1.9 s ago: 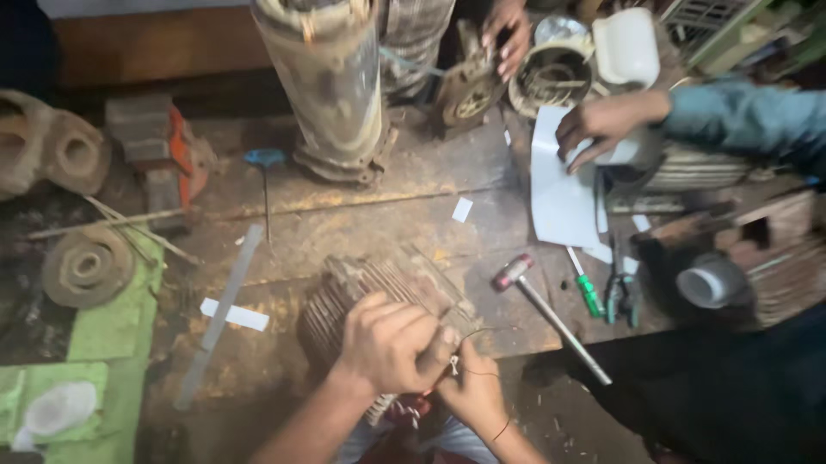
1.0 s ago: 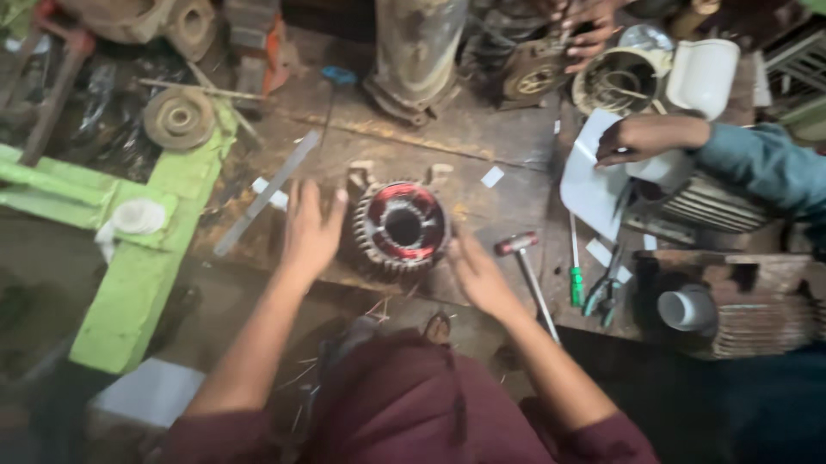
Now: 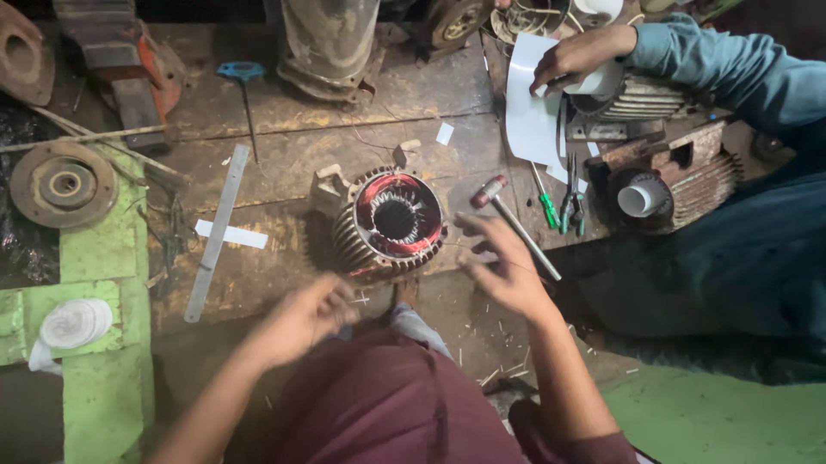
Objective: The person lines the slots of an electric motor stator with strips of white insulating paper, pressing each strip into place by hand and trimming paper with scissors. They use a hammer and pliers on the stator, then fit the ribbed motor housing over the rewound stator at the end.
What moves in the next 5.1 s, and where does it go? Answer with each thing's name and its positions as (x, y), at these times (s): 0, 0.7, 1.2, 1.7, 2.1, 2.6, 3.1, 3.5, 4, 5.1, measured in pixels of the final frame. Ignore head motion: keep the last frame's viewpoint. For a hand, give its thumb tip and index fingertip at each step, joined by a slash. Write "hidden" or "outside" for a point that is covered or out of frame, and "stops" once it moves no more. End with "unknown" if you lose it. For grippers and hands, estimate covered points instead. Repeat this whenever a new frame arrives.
long green-handled screwdriver: (542, 193) (542, 193) (542, 193) (542, 193) (542, 193) (542, 193) (573, 206) (542, 220) (626, 243) (574, 259)
left hand: (351, 312)/(348, 298) (426, 253)/(417, 228) (408, 252)/(403, 225) (404, 257)/(406, 226) (413, 251)/(420, 223) (398, 257)/(413, 226) (427, 185)/(420, 164) (416, 256)/(403, 231) (406, 258)/(396, 240) (397, 260)/(390, 242)
right hand: (467, 256)/(466, 218) (435, 222)/(437, 212) (434, 229)/(427, 218) (421, 227)/(413, 209) (479, 208)/(474, 192) (551, 215)/(558, 181) (590, 196)/(597, 176) (503, 221)/(506, 213) (541, 242)/(551, 233) (514, 246)/(515, 239)

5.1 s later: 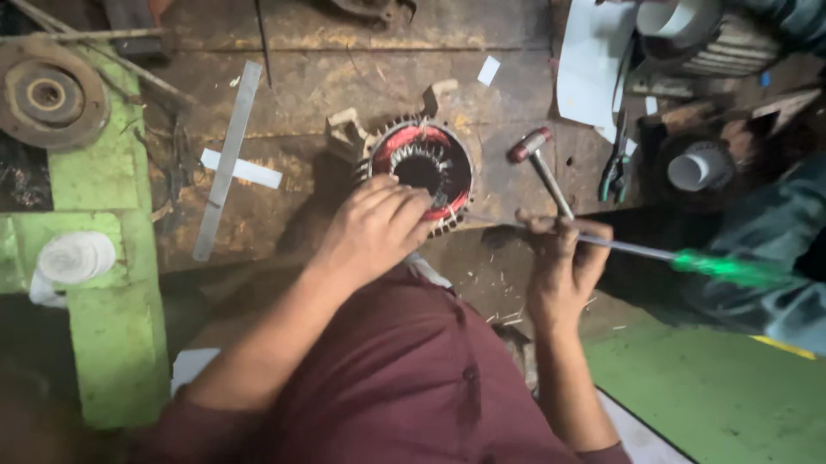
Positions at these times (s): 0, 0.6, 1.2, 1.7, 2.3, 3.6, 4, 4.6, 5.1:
ribbed motor stator with copper windings: (414, 174) (415, 173) (400, 170) (402, 176) (405, 175) (395, 174) stops
long green-handled screwdriver: (639, 250) (512, 131) (481, 71) (554, 172) (485, 77) (453, 135) (484, 175) stops
left hand: (431, 221)/(426, 201) (399, 210)/(420, 188) (402, 228)/(401, 192) (420, 239)/(406, 202) (421, 239)/(406, 202) (340, 286)/(316, 271) (437, 333)/(425, 306) (414, 277)/(400, 276) outside
right hand: (567, 222)/(568, 214) (445, 194)/(456, 179) (448, 159)/(461, 144) (491, 199)/(471, 189) (465, 146)/(464, 135) (496, 162)/(487, 150) (502, 249)/(489, 236) (415, 216)/(410, 211) (426, 220)/(402, 200)

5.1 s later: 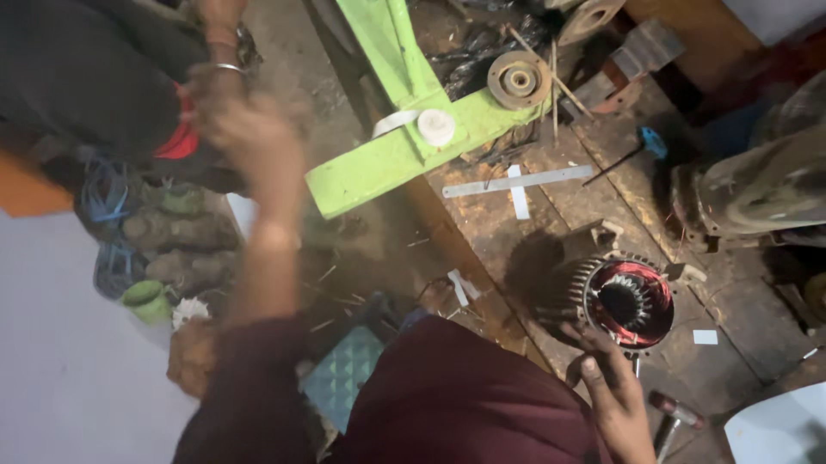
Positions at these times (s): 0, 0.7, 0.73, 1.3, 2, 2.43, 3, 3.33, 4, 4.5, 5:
roll of white cloth tape: (435, 126) (435, 126) (435, 126) (579, 115) (520, 267) (541, 276) (531, 191) (566, 226) stops
left hand: (283, 96)/(262, 95) (419, 156)/(448, 109) (422, 157)/(449, 112) (581, 146)/(584, 112) (527, 280)/(547, 273) (543, 296)/(564, 268) (529, 181)/(546, 175) (533, 308)/(550, 305) (560, 358)/(565, 344) (626, 400)/(632, 382) (662, 461)/(646, 431)
right hand: (584, 360)/(582, 331) (625, 386)/(644, 376) (622, 384)/(642, 373) (564, 296)/(539, 291) (556, 351)/(566, 344) (546, 383)/(541, 377) (578, 393)/(572, 389) (543, 340)/(560, 329) (565, 383)/(569, 373) (619, 422)/(631, 411) (641, 450)/(663, 444)

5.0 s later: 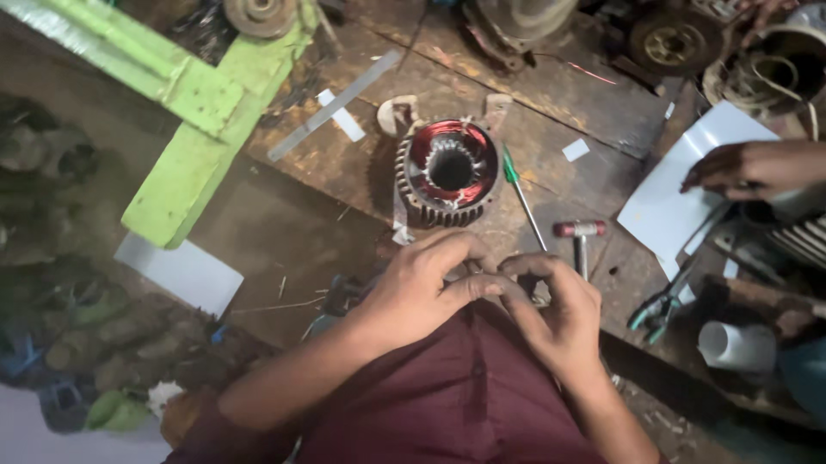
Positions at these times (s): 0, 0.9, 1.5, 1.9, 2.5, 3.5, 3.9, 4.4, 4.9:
left hand: (497, 286)/(485, 267) (439, 316)/(433, 302) (448, 314)/(442, 300) (425, 287)/(418, 280) (295, 211)/(298, 206) (310, 107)/(302, 108) (277, 118)/(264, 123) (272, 148)/(273, 152) (331, 213)/(332, 212)
right hand: (504, 284)/(515, 268) (458, 333)/(463, 310) (458, 341)/(463, 319) (446, 302)/(446, 282) (617, 232)/(618, 218) (414, 391)/(411, 402) (492, 344)/(495, 349) (557, 329)/(557, 331) (578, 285)/(578, 280)

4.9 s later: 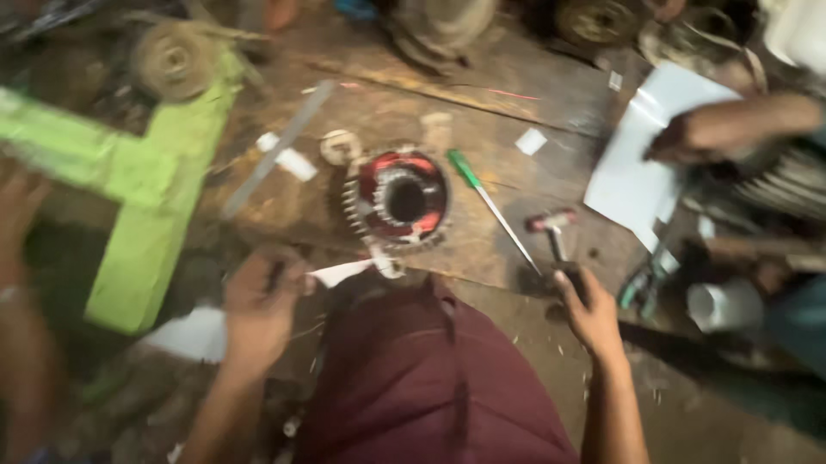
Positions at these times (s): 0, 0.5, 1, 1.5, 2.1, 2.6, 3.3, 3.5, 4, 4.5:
large white insulating paper sheet: (645, 148) (645, 148) (645, 148) (645, 148) (645, 148) (577, 144) (576, 155) stops
large brass-handled scissors: hidden hidden hidden hidden hidden (714, 94) (714, 94) (682, 134) (700, 302) (644, 351)
left hand: (298, 268)/(298, 266) (241, 344)/(245, 346) (193, 403)/(197, 399) (197, 322)/(216, 329) (208, 217)/(216, 228) (214, 253)/(218, 259) (223, 295)/(223, 294) (240, 305)/(239, 301) (434, 313)/(447, 294) (531, 316)/(559, 286)
right hand: (558, 275)/(558, 269) (544, 222)/(505, 220) (501, 198)/(473, 209) (518, 229)/(491, 241) (578, 229)/(637, 199) (580, 227)/(565, 197) (654, 128)/(679, 78) (638, 145)/(653, 117) (655, 298)/(660, 289) (618, 361)/(604, 365)

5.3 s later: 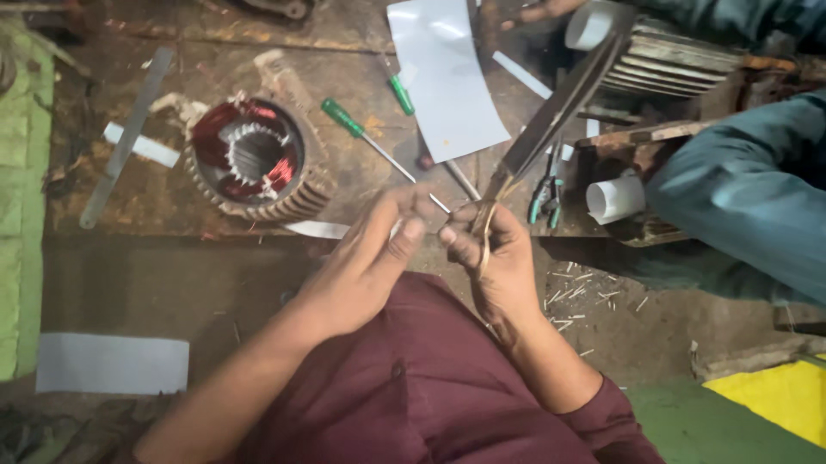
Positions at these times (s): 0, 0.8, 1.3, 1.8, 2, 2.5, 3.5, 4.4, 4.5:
large brass-handled scissors: (532, 148) (513, 163) (461, 284) (454, 286) (458, 279) (461, 284) (463, 268) (538, 189) (515, 174)
left hand: (413, 227)/(425, 188) (421, 240)/(415, 210) (384, 242)/(383, 226) (381, 244)/(379, 230) (379, 240)/(378, 224) (388, 262)/(387, 243) (402, 263)/(408, 244) (313, 245)/(317, 223) (315, 240)/(312, 217)
right hand: (442, 237)/(455, 218) (437, 251)/(448, 229) (519, 337)/(509, 304) (525, 332)/(518, 300) (529, 327)/(518, 301) (535, 332)/(523, 305) (520, 328)/(516, 298) (532, 205)/(550, 196) (526, 195)/(542, 185)

